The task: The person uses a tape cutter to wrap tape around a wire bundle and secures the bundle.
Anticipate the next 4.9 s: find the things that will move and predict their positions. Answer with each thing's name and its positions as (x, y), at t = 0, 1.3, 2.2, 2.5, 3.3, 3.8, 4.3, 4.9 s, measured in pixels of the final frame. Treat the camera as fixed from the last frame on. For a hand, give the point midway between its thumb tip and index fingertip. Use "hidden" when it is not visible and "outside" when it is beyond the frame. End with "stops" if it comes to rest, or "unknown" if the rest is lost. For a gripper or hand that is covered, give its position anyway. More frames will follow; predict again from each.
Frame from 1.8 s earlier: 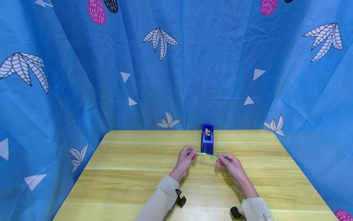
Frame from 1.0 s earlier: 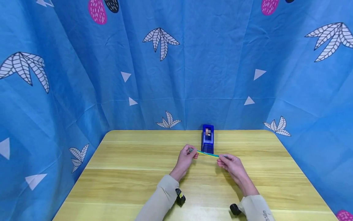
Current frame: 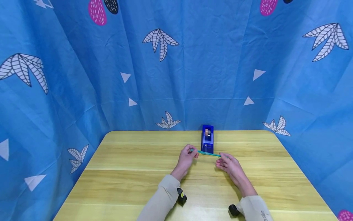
left hand: (198, 149) (197, 148) (197, 146) (197, 144) (198, 147) (199, 146) (198, 146) (207, 145)

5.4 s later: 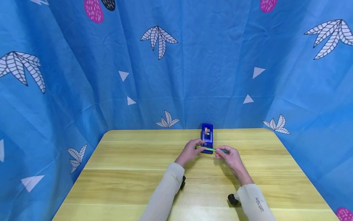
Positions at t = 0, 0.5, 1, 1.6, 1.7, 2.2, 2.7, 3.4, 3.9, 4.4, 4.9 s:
right hand: (217, 149) (212, 147) (206, 145) stops

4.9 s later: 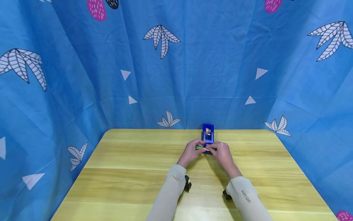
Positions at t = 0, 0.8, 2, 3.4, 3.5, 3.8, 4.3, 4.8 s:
left hand: (208, 145) (205, 143) (200, 150) stops
right hand: (208, 146) (209, 146) (205, 150) (203, 152) stops

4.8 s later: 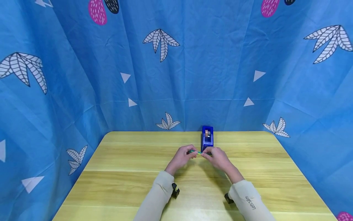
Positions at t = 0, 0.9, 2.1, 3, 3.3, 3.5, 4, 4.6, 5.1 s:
left hand: (199, 152) (198, 152) (198, 153) (194, 154) (192, 153) (191, 152) (188, 148) (186, 150) (185, 152)
right hand: (203, 155) (203, 154) (204, 156) (207, 157) (208, 154) (209, 153) (210, 150) (209, 150) (207, 153)

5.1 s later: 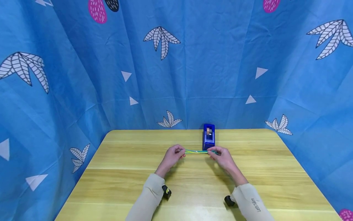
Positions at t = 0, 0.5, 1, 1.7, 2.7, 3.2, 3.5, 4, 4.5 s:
green and yellow wire bundle: (197, 152) (195, 154) (193, 157) (192, 159) (193, 161) stops
left hand: (186, 150) (185, 152) (183, 155) (182, 158) (182, 159) (182, 159) (182, 159) (179, 156) (156, 142)
right hand: (209, 151) (207, 154) (205, 156) (204, 158) (204, 160) (206, 160) (206, 160) (210, 159) (230, 149)

